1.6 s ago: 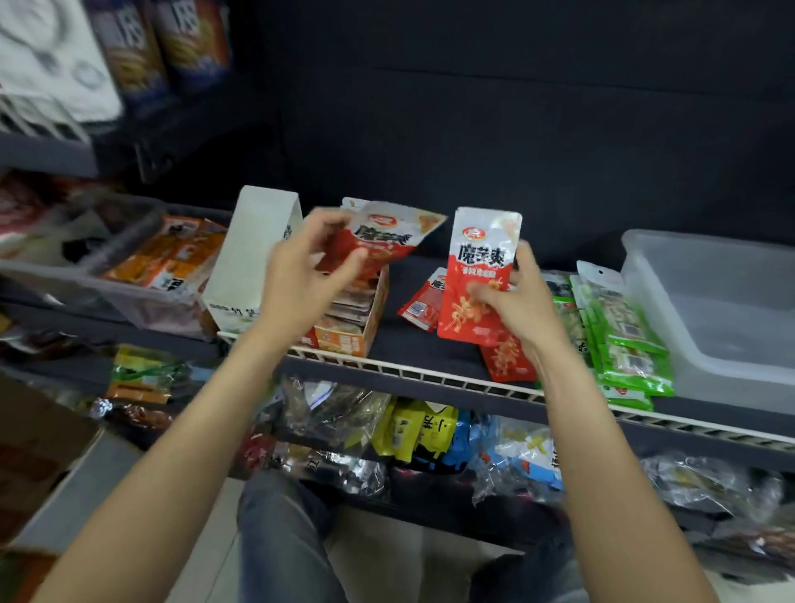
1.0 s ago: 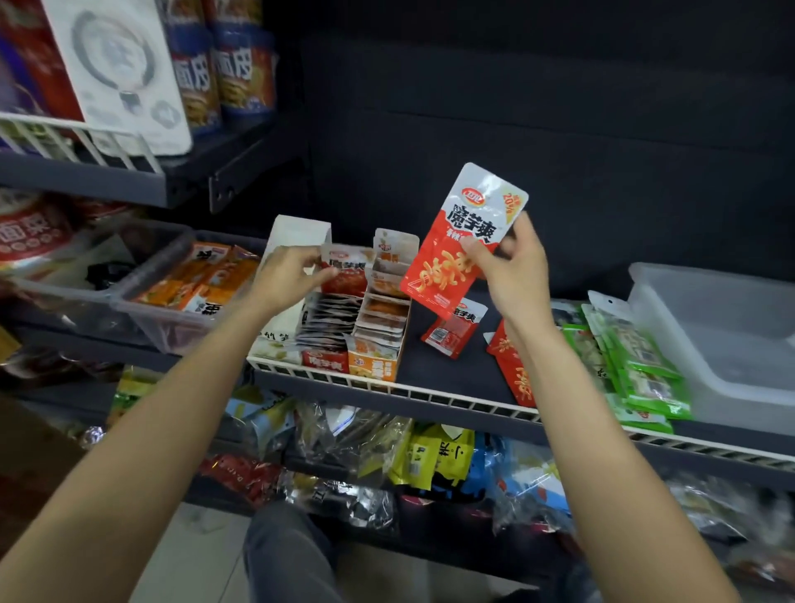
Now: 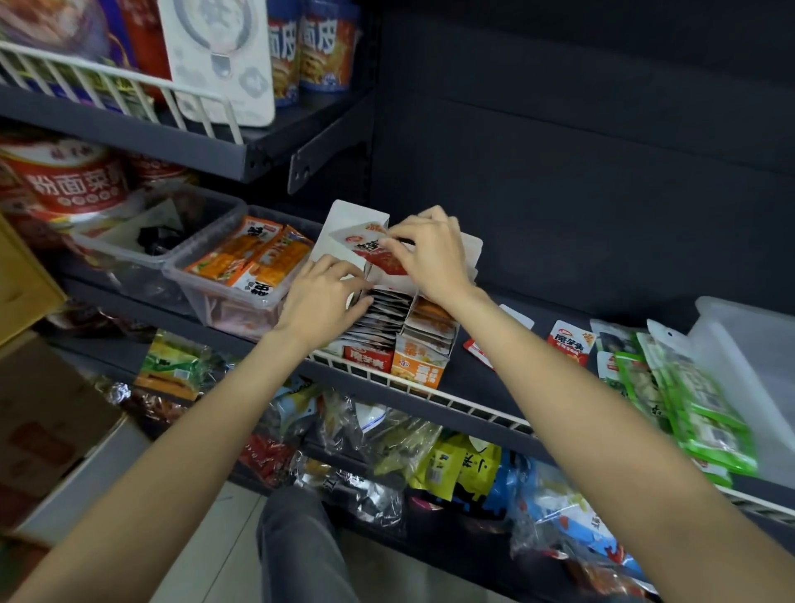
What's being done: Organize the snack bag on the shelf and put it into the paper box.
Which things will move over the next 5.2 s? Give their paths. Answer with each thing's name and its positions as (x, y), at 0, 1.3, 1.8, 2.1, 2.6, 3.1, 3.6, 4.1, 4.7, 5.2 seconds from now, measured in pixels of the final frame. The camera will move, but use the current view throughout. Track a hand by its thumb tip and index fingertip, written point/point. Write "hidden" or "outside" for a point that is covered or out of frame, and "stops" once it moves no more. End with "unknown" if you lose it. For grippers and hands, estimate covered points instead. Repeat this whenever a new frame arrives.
red and white konjac snack packet: (499, 331) (508, 329) (503, 332) (513, 347) (461, 249) (415, 231) (397, 243) hidden hidden hidden
red and white konjac snack packet: (569, 344) (569, 350) (559, 365) (554, 348) (586, 327) (557, 247) (522, 209) (452, 166) (402, 243) (405, 253)
left hand: (366, 298)/(365, 286) (536, 359)/(538, 337) (512, 348)/(492, 327) (518, 348)/(504, 336) (470, 266)/(461, 241) (409, 235)/(405, 220) (391, 254)/(382, 241) (387, 256)/(385, 255) (380, 266)/(380, 266) (376, 266)/(381, 267)
right hand: (382, 237)/(383, 234) (557, 370)/(556, 348) (546, 375)/(561, 373) (542, 371)/(552, 340) (581, 318)/(604, 284) (572, 245)/(593, 235) (544, 211)/(567, 196) (470, 165)/(484, 158) (415, 222)/(420, 219) (432, 218)/(423, 221)

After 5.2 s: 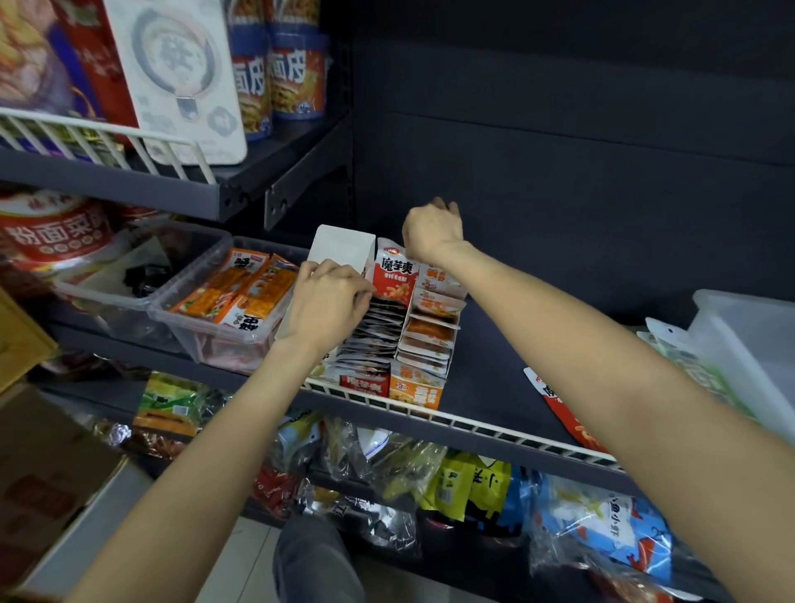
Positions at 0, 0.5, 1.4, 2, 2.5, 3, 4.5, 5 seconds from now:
red and white konjac snack packet: (564, 413) (564, 413) (580, 315) (388, 257) (391, 278) (397, 253) hidden hidden
green panda bamboo shoot packet: (687, 361) (687, 361) (687, 361) (687, 361) hidden hidden (615, 356) (606, 340)
green panda bamboo shoot packet: (759, 444) (759, 444) (759, 444) (759, 444) (759, 444) (759, 444) (759, 444) (721, 441)
left hand: (365, 290)/(370, 289) (429, 300)/(431, 282) (380, 287)/(374, 284) (358, 286)/(337, 249) (360, 287)/(349, 255) (367, 278)/(362, 246) (638, 391)/(601, 363) (626, 375)/(602, 347)
right hand: (418, 235)/(410, 238) (526, 288)/(517, 278) (578, 308)/(586, 297) (410, 232)/(398, 229) (395, 246)/(392, 238) (402, 240)/(402, 231) (638, 433)/(639, 398) (641, 447)/(650, 403)

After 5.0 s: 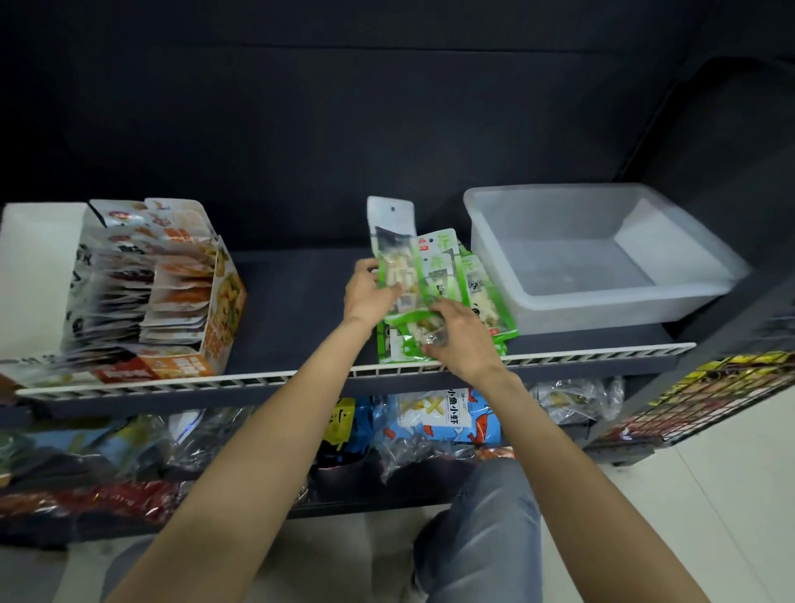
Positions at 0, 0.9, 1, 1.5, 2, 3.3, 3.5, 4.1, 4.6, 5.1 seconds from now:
green panda bamboo shoot packet: (396, 257) (267, 303) (209, 305) outside outside (20, 275) (12, 307) hidden hidden hidden
green panda bamboo shoot packet: (422, 327) (324, 280) (227, 277) outside outside outside outside outside stops
green panda bamboo shoot packet: hidden hidden hidden (332, 328) (332, 328) (332, 328) (332, 328) (332, 328) (410, 299) (349, 294)
green panda bamboo shoot packet: hidden hidden hidden (422, 266) (422, 266) (422, 266) (422, 266) (422, 266) (436, 265) (435, 283)
left hand: (403, 287)/(383, 266) (253, 313)/(235, 287) (188, 323)/(186, 292) outside outside outside outside (158, 350)/(180, 329) (415, 329)/(381, 282) (340, 304)/(332, 277)
right hand: (422, 347)/(428, 306) (359, 265)/(400, 242) (299, 254)/(323, 226) outside outside/(6, 329) outside/(4, 254) outside (313, 310)/(298, 297) (443, 292)/(438, 266) (436, 294)/(456, 236)

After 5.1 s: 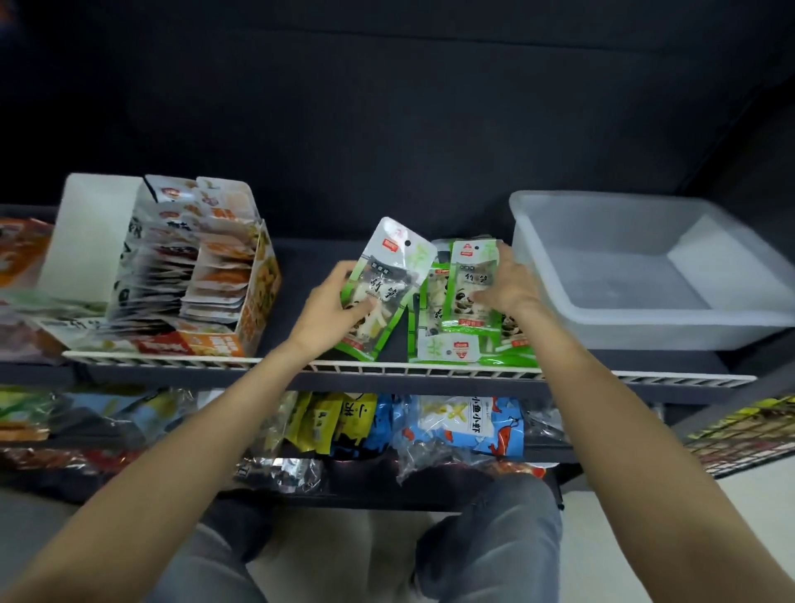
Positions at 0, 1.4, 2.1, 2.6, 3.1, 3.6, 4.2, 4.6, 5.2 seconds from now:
green panda bamboo shoot packet: (385, 288) (48, 247) (35, 273) (31, 307) hidden hidden hidden hidden hidden
green panda bamboo shoot packet: (473, 286) (249, 185) (111, 154) (63, 184) (58, 278) (86, 296) hidden hidden hidden
green panda bamboo shoot packet: hidden hidden (417, 326) (417, 326) (417, 326) (417, 326) (417, 326) (417, 326) (429, 314)
left hand: (376, 298)/(370, 270) (30, 256)/(28, 248) (4, 281)/(20, 283) outside/(31, 315) outside/(18, 315) (41, 304)/(55, 288) outside/(25, 301) (327, 295)/(344, 281) (425, 343)/(417, 290)
right hand: (473, 297)/(500, 239) (248, 228)/(250, 182) (111, 195)/(112, 171) (65, 208)/(74, 197) (71, 257)/(78, 264) (101, 274)/(108, 284) (113, 274)/(105, 271) (394, 307)/(382, 294) (462, 322)/(469, 279)

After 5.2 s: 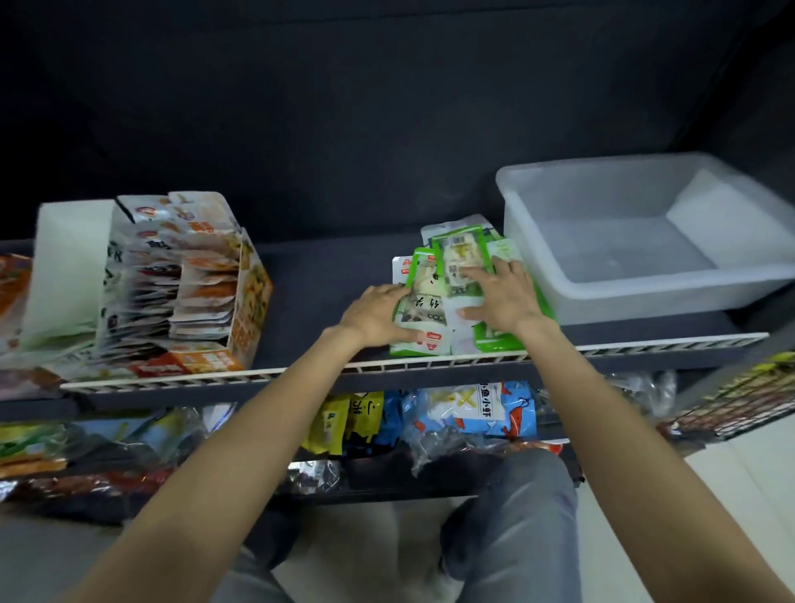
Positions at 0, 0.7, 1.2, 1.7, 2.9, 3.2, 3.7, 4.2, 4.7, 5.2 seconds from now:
green panda bamboo shoot packet: (425, 305) (373, 305) (391, 314) (398, 315) (3, 313) outside (28, 342) hidden hidden hidden
green panda bamboo shoot packet: (463, 274) (432, 302) (427, 267) (456, 248) (105, 176) (23, 170) (13, 216) (69, 312) hidden hidden
green panda bamboo shoot packet: hidden hidden hidden hidden (393, 308) (393, 308) (393, 308) (393, 308) (393, 308) (425, 298)
green panda bamboo shoot packet: (509, 267) (509, 267) (509, 267) (509, 267) (509, 267) (509, 267) (509, 267) (509, 267) (509, 267) (480, 287)
left hand: (423, 335)/(410, 282) (334, 297)/(352, 286) (366, 337)/(380, 309) (379, 322)/(424, 302) (25, 302)/(30, 284) (4, 344)/(16, 320) outside/(6, 339) outside/(4, 350) (283, 307)/(302, 295) (433, 324)/(402, 263)
right hand: (459, 309)/(462, 264) (479, 297)/(457, 298) (444, 265)/(447, 264) (457, 255)/(472, 236) (127, 213)/(129, 200) (63, 200)/(54, 197) (40, 236)/(39, 231) (78, 307)/(81, 290) (384, 297)/(369, 291) (473, 304)/(469, 289)

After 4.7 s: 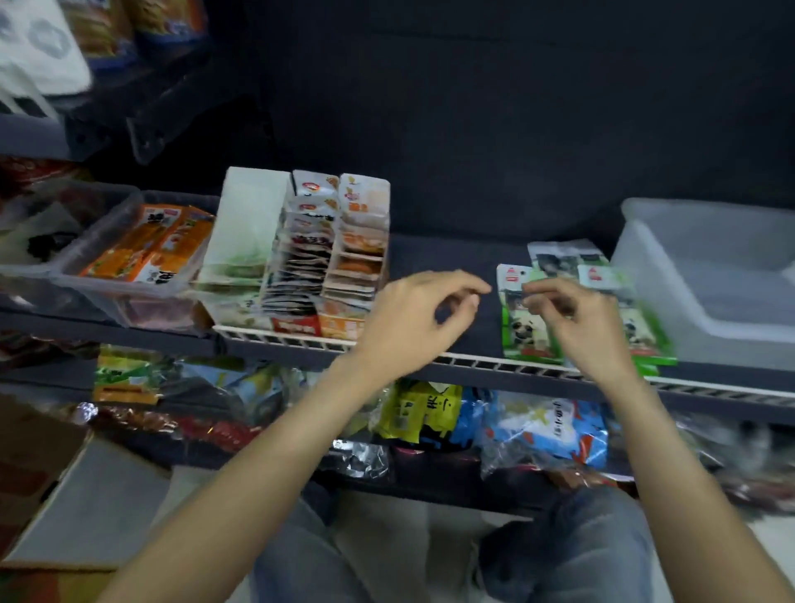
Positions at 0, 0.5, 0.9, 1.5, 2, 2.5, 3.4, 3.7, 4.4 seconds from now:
green panda bamboo shoot packet: (524, 313) (543, 309) (505, 300) (496, 238) (209, 218) (228, 266) hidden hidden hidden
green panda bamboo shoot packet: (625, 316) (599, 308) (572, 306) (596, 222) (375, 166) (321, 153) (238, 252) (248, 212) (248, 211)
left hand: (473, 291)/(485, 283) (544, 335)/(520, 272) (501, 321)/(481, 265) (465, 248)/(465, 240) (214, 226)/(192, 240) (228, 269)/(232, 249) (230, 318)/(232, 282) (225, 312)/(230, 285) (231, 252)/(249, 258)
right hand: (532, 299)/(520, 292) (591, 323)/(583, 309) (573, 322)/(602, 285) (579, 251)/(589, 230) (376, 192)/(388, 157) (331, 180)/(332, 165) (254, 236)/(270, 239) (276, 188)/(272, 188) (288, 183)/(263, 172)

